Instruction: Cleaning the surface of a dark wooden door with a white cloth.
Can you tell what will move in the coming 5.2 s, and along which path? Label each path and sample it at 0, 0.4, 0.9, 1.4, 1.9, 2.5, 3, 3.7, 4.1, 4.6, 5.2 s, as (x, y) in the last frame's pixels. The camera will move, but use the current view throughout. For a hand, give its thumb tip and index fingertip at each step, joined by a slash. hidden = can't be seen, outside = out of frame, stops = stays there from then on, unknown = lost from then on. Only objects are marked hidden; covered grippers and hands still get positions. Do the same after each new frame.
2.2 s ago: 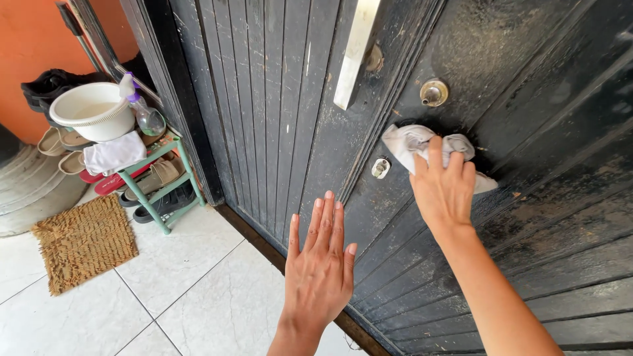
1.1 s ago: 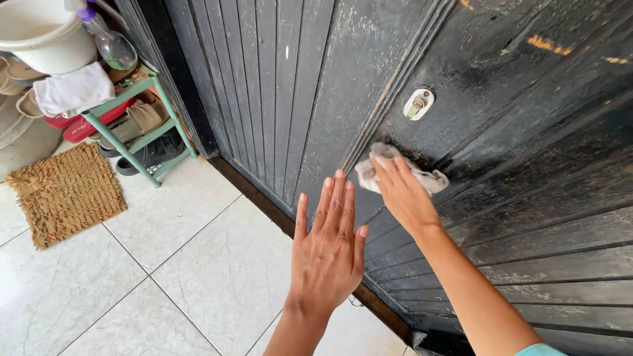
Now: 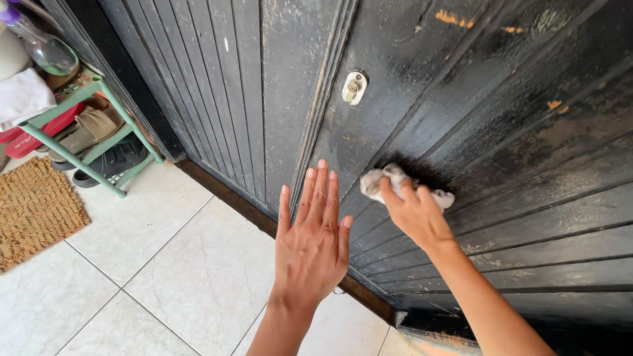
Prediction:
crumpled white cloth: (402, 185) (488, 122) (462, 150) (397, 196) (439, 155) (404, 170) (380, 189) (386, 127) (392, 118) (404, 96) (396, 93)
left hand: (346, 216)/(329, 174) (348, 216)/(331, 176) (349, 221)/(333, 182) (341, 232)/(329, 201) (333, 233)/(322, 206) (324, 236)/(310, 208) (320, 239)/(306, 210) (312, 240)/(294, 212) (308, 238)/(291, 210) (311, 238)/(295, 209) (319, 228)/(303, 198)
right hand: (401, 197)/(395, 182) (479, 155)/(514, 138) (438, 172)/(449, 171) (390, 209)/(390, 203) (428, 171)/(428, 151) (397, 182)/(406, 169) (387, 200)/(374, 189) (382, 143)/(385, 131) (383, 130)/(390, 115) (392, 121)/(397, 111) (401, 120)/(386, 109)

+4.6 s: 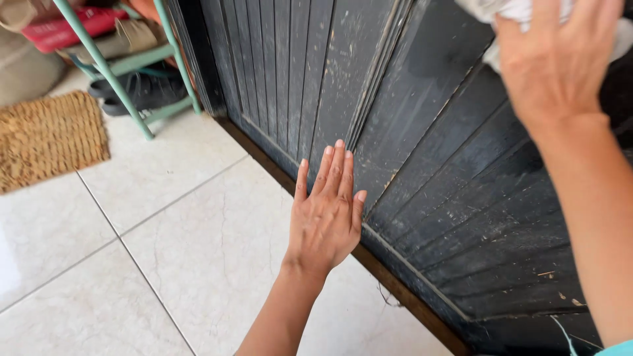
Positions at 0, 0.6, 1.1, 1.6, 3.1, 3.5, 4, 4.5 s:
crumpled white cloth: (529, 15) (519, 8) (415, 108) (419, 121) (367, 208) (369, 221) stops
left hand: (361, 191)/(345, 151) (373, 180)/(358, 141) (366, 167)/(353, 138) (349, 176)/(339, 152) (336, 184)/(325, 166) stops
right hand: (499, 54)/(511, 41) (515, 51)/(495, 34) (409, 130)/(409, 121) (413, 142)/(421, 138) (365, 218)/(361, 207) (357, 228)/(358, 222) (363, 239)/(358, 229) (363, 232)/(360, 225)

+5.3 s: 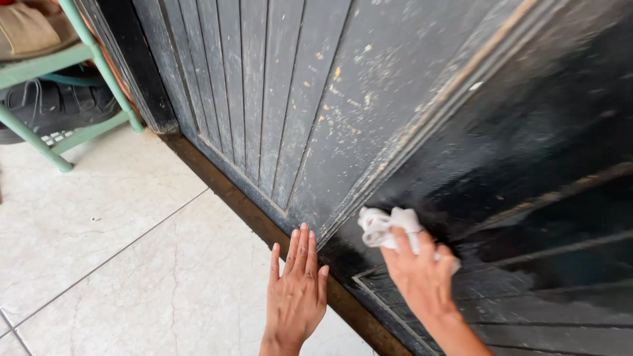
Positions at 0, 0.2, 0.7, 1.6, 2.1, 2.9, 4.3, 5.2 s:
crumpled white cloth: (396, 229) (502, 169) (388, 209) outside outside (443, 282) (439, 307) outside
left hand: (323, 267)/(308, 232) (327, 269)/(311, 232) (339, 270)/(324, 233) (373, 298)/(351, 250) (349, 281)/(332, 238) (353, 291)/(346, 249) (438, 323)/(433, 273) (464, 334)/(460, 282)
right hand: (393, 249)/(390, 239) (483, 201)/(503, 209) (388, 237)/(384, 217) outside outside (433, 297)/(435, 299) (451, 322)/(439, 306) outside

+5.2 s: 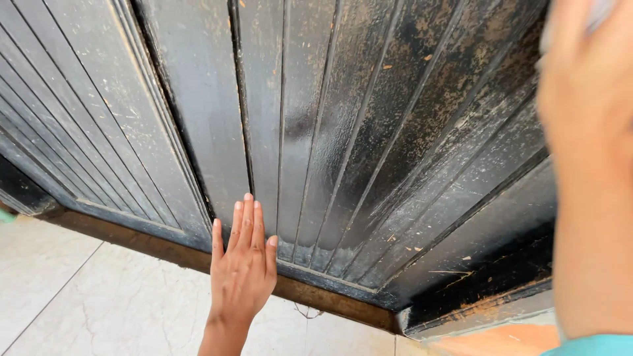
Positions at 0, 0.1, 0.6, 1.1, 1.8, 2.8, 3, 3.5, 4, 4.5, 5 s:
crumpled white cloth: (584, 18) (551, 36) (377, 232) outside (444, 204) outside (590, 142) (520, 177) outside (422, 257) (515, 183)
left hand: (272, 237)/(254, 203) (273, 237)/(254, 203) (277, 237)/(260, 202) (283, 232)/(266, 197) (287, 228)/(272, 191) (295, 226)/(282, 189) (297, 229)/(284, 192) (298, 232)/(284, 193) (299, 235)/(284, 199) (308, 249)/(293, 212) (322, 263)/(309, 226)
right hand: (576, 36)/(593, 12) (488, 81)/(536, 30) (388, 247)/(387, 239) outside (430, 221)/(446, 207) outside (518, 174)/(578, 143) (483, 193)/(520, 171) (562, 138)/outside (420, 275)/(412, 256) (491, 194)/(500, 178)

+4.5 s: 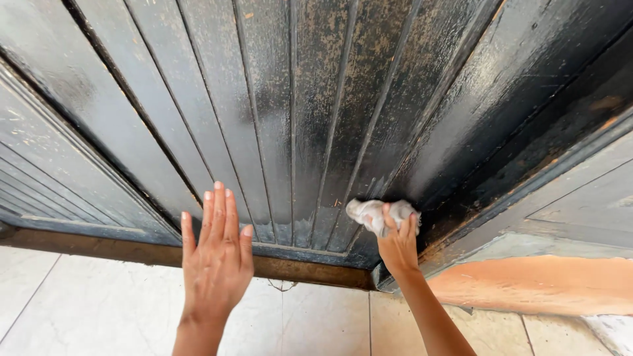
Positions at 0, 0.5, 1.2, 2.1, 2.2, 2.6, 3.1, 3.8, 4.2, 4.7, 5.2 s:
crumpled white cloth: (383, 215) (447, 126) (366, 223) (392, 215) (392, 218) (387, 239) (382, 240) (371, 212) (348, 232) (349, 228) (331, 210)
left hand: (248, 227)/(226, 191) (266, 238)/(247, 203) (267, 249)/(249, 213) (255, 250)/(236, 217) (255, 251)/(237, 218) (257, 250)/(239, 221) (254, 252)/(234, 223) (252, 252)/(232, 224) (252, 253)/(232, 227) (243, 253)/(224, 228) (238, 254)/(218, 229)
right hand: (383, 232)/(373, 216) (428, 142)/(429, 123) (370, 238)/(370, 234) (392, 230)/(384, 222) (392, 232)/(382, 222) (384, 253)/(379, 250) (381, 256)/(369, 247) (366, 222)/(371, 212) (345, 245)/(343, 241) (354, 238)/(351, 231) (332, 224)/(329, 215)

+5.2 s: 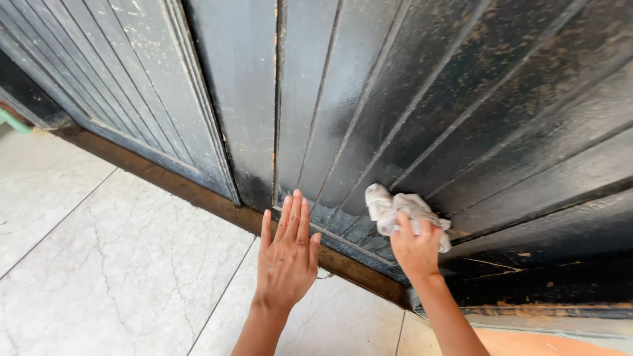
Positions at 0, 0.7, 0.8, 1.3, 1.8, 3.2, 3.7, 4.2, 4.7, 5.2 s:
crumpled white cloth: (405, 213) (367, 239) (370, 236) (390, 197) (323, 220) (322, 225) (296, 213) (311, 232) (277, 207) (304, 221)
left hand: (316, 233)/(302, 199) (292, 233)/(277, 200) (290, 234)/(274, 201) (270, 238)/(253, 206) (247, 241)/(229, 212) (228, 242)/(210, 217) (226, 240)/(207, 215) (224, 239)/(207, 216) (222, 241)/(204, 219) (227, 241)/(210, 219)
right hand: (402, 228)/(403, 218) (371, 248)/(355, 232) (374, 246)/(362, 232) (384, 203)/(388, 188) (321, 232)/(317, 225) (322, 233)/(313, 219) (297, 225)/(279, 210) (308, 246)/(305, 237) (276, 215)/(266, 201) (303, 234)/(296, 221)

